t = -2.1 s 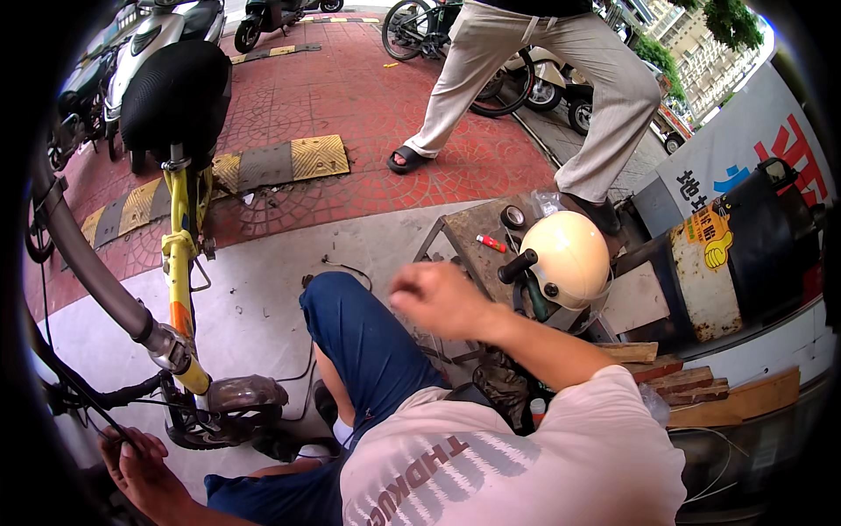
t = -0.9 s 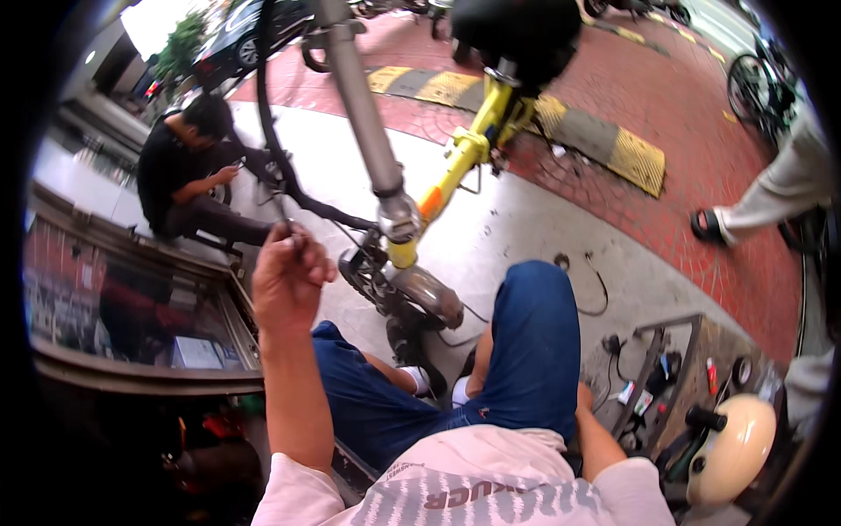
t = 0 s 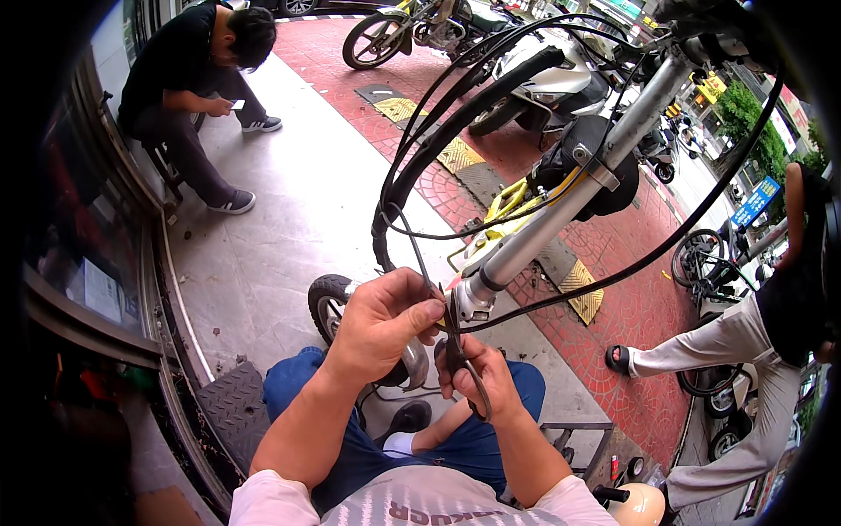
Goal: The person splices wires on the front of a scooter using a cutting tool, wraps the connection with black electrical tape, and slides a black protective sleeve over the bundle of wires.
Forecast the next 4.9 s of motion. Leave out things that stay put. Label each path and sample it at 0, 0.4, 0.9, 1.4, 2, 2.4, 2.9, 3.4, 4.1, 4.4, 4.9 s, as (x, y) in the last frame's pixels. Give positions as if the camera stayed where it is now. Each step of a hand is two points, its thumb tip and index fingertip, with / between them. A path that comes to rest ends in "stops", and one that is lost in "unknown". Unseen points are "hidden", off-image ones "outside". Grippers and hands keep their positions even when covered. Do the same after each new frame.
metal scissors: (459, 355) (457, 354) (503, 355) (476, 359) (455, 343) (580, 345) hidden hidden hidden hidden hidden
black cable with spliced wires: (444, 323) (444, 325) (442, 329) (441, 329) (432, 330) (429, 327) (426, 324) (470, 303) (476, 312) stops
left hand: (440, 305)/(440, 302) (435, 303)/(433, 303) (437, 307)/(437, 304) (435, 306)/(436, 306) (429, 305)/(429, 305) (424, 305)/(424, 301) (418, 299)/(426, 292) (457, 290)/(455, 280) (465, 309)/(464, 303) (457, 298)/(464, 301) (453, 300)/(462, 303)
right hand: (458, 376)/(440, 359) (448, 378)/(443, 357) (494, 371)/(494, 363) (470, 384)/(464, 358) (441, 385)/(448, 349) (586, 354)/(562, 342) (519, 442)/(524, 447) (466, 340)/(481, 304) (480, 321)/(480, 311) (481, 327)/(482, 316) (481, 331)/(483, 316)

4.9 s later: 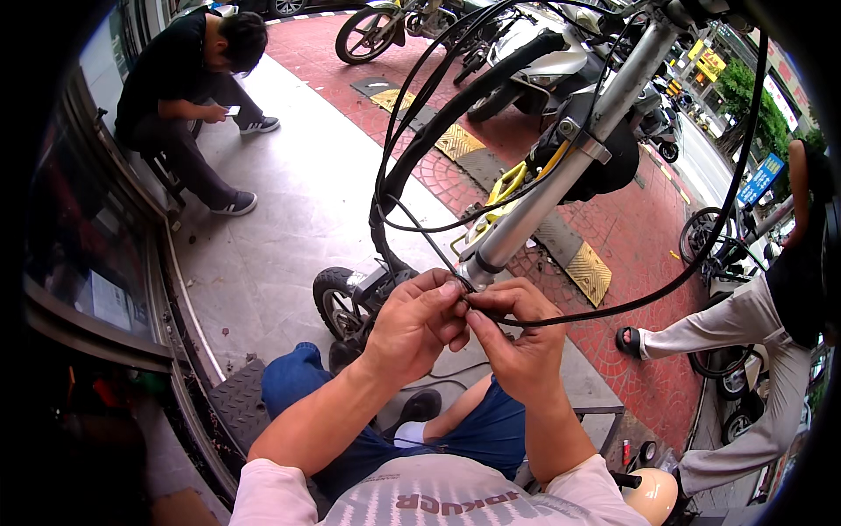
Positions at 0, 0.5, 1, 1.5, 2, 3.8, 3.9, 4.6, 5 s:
red lighter: (626, 452) (626, 452) (626, 452) (626, 452) (622, 453) (479, 314) (479, 314) (475, 313) (473, 309)
black cable with spliced wires: (469, 297) (478, 301) (472, 294) (395, 260) (489, 312) (487, 297) stops
left hand: (448, 284)/(458, 288) (461, 298)/(466, 300) (435, 271)/(458, 273) (365, 220)/(396, 219) (452, 278)/(466, 279) (458, 271)/(475, 268) (457, 270)/(476, 269) (448, 261)/(472, 269) (445, 259)/(470, 271)
right hand: (477, 315)/(479, 299) (484, 320)/(486, 306) (488, 319)/(490, 303) (597, 411)/(603, 400) (625, 457)/(631, 453) (470, 322)/(464, 304) (470, 322)/(464, 305) (467, 321)/(459, 314) (466, 319)/(458, 309)

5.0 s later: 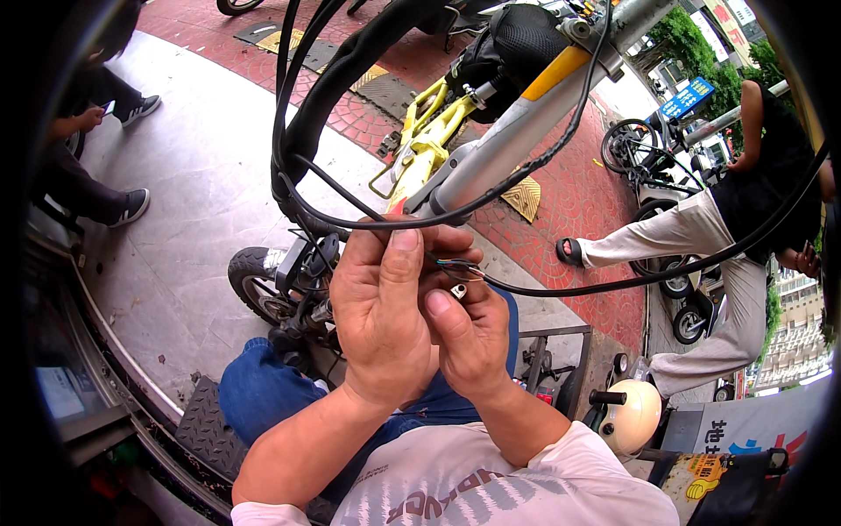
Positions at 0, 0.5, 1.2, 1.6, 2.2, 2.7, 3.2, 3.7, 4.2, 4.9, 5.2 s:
red lighter: (457, 293) (456, 291) (448, 284) (442, 279) (537, 326) (603, 370) (609, 367) stops
roll of black electrical tape: (620, 363) (620, 363) (620, 363) (620, 363) (620, 363) (620, 360) (620, 358) (580, 326) (511, 358) (517, 337) (519, 333)
black cable with spliced wires: (465, 270) (464, 268) (460, 267) (458, 266) (443, 265) (439, 285) (475, 372) (493, 312) (503, 274) stops
left hand: (398, 227)/(434, 234) (399, 226)/(434, 233) (407, 232)/(428, 222) (407, 231)/(426, 217) (398, 241)/(436, 231) (389, 260)/(421, 270) (300, 334)/(328, 366) (485, 368)/(487, 347) (470, 388)/(474, 363) (468, 373)/(484, 349) (472, 369)/(489, 345)
right hand: (437, 296)/(419, 283) (435, 295)/(416, 281) (425, 292)/(411, 275) (418, 282)/(405, 275) (520, 331)/(522, 323) (608, 357)/(607, 355) (613, 360)/(622, 362) (556, 352)/(575, 305) (499, 370)/(499, 328) (505, 344)/(519, 330) (508, 343)/(516, 330)

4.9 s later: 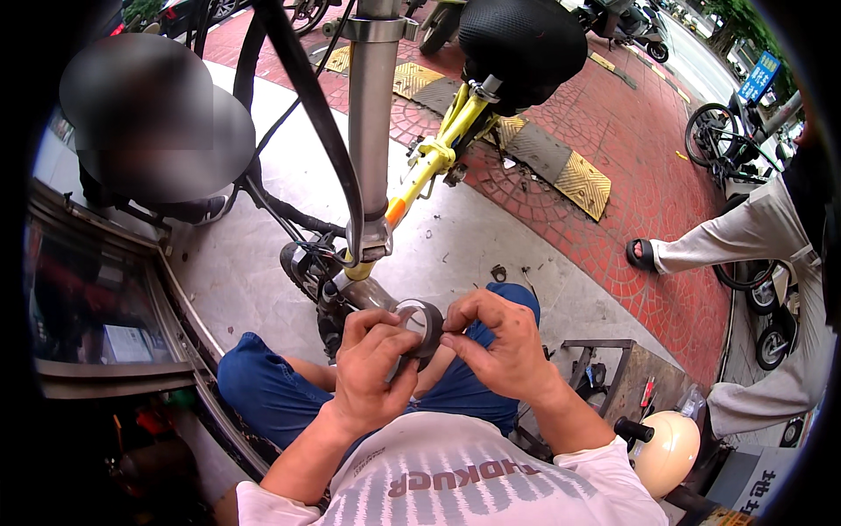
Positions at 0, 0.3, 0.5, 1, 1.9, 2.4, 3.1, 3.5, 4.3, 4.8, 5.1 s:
roll of black electrical tape: (417, 329) (423, 326) (424, 324) (435, 323) (427, 308) (464, 301) (173, 470) outside (193, 348) (216, 348) (237, 347)
black cable with spliced wires: (352, 260) (352, 260) (352, 260) (352, 260) (352, 260) (337, 300) (276, 424) (292, 371) (265, 368) (270, 363) (263, 360)
left hand: (408, 361)/(416, 339) (413, 359)/(422, 337) (413, 357)/(422, 335) (426, 360)/(438, 336) (439, 323)/(440, 304) (317, 281)/(344, 288) (212, 331)/(258, 348) (268, 289)/(290, 300) (261, 352)/(233, 321) (272, 352)/(256, 308) (258, 343)/(271, 305)
right hand: (450, 340)/(462, 327) (455, 340)/(464, 328) (462, 338)/(470, 324) (468, 328)/(468, 316) (453, 338)/(475, 273) (516, 309)/(477, 248) (314, 402)/(255, 290) (324, 520)/(258, 351) (273, 295)/(276, 300) (288, 305)/(298, 309) (311, 309)/(298, 310)

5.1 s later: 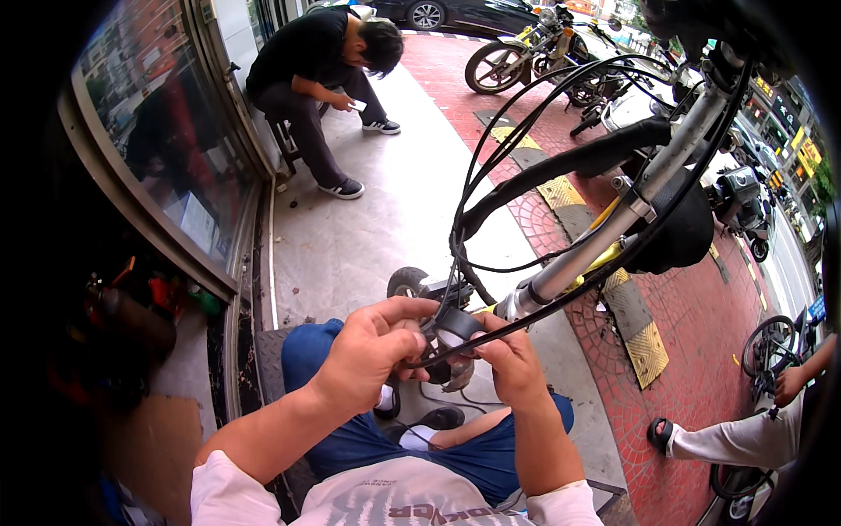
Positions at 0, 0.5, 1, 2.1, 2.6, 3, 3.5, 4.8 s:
roll of black electrical tape: (456, 333) (431, 315) (416, 305) (411, 235) (404, 234) (454, 267) (423, 237) (436, 293)
black cable with spliced wires: (420, 350) (411, 345) (398, 329) (428, 284) (430, 286) (408, 323) (437, 280) (424, 273)
left hand: (422, 335)/(438, 314) (399, 335)/(421, 313) (398, 313)/(406, 289) (422, 254)/(434, 258) (424, 256)/(425, 261) (441, 264)/(436, 250) (442, 265)/(447, 265) (423, 251)/(432, 258)
right hand: (475, 337)/(453, 330) (448, 321)/(435, 301) (449, 310)/(435, 295) (457, 275)/(453, 263) (456, 287)/(458, 274) (462, 263)/(459, 252) (455, 254)/(451, 240) (459, 257)/(461, 243)

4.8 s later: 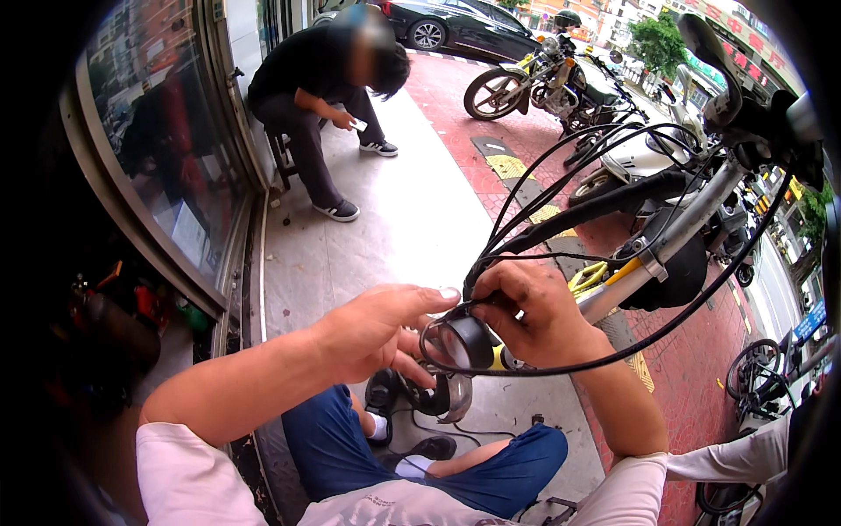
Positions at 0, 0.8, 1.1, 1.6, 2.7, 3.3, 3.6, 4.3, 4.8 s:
roll of black electrical tape: (459, 345) (494, 370) (516, 366) (525, 384) (554, 320) (516, 356) (553, 358) (545, 302) (513, 355)
black cable with spliced wires: (440, 320) (505, 369) (548, 364) (540, 354) (564, 348) (539, 328) (539, 327) (554, 330) (538, 333)
left hand: (451, 305)/(451, 307) (511, 334)/(523, 347) (542, 330)/(547, 357) (540, 343)/(548, 355) (546, 319)/(543, 300) (541, 313)/(539, 315) (535, 316)/(539, 318) (526, 308)/(529, 293) (533, 306)/(536, 304)
right hand: (483, 310)/(488, 298) (538, 372)/(537, 350) (492, 464)/(492, 442) (537, 373)/(551, 360) (571, 358)/(585, 315) (543, 361)/(536, 340) (565, 347)/(576, 335) (587, 335)/(591, 308) (545, 368)/(536, 342)

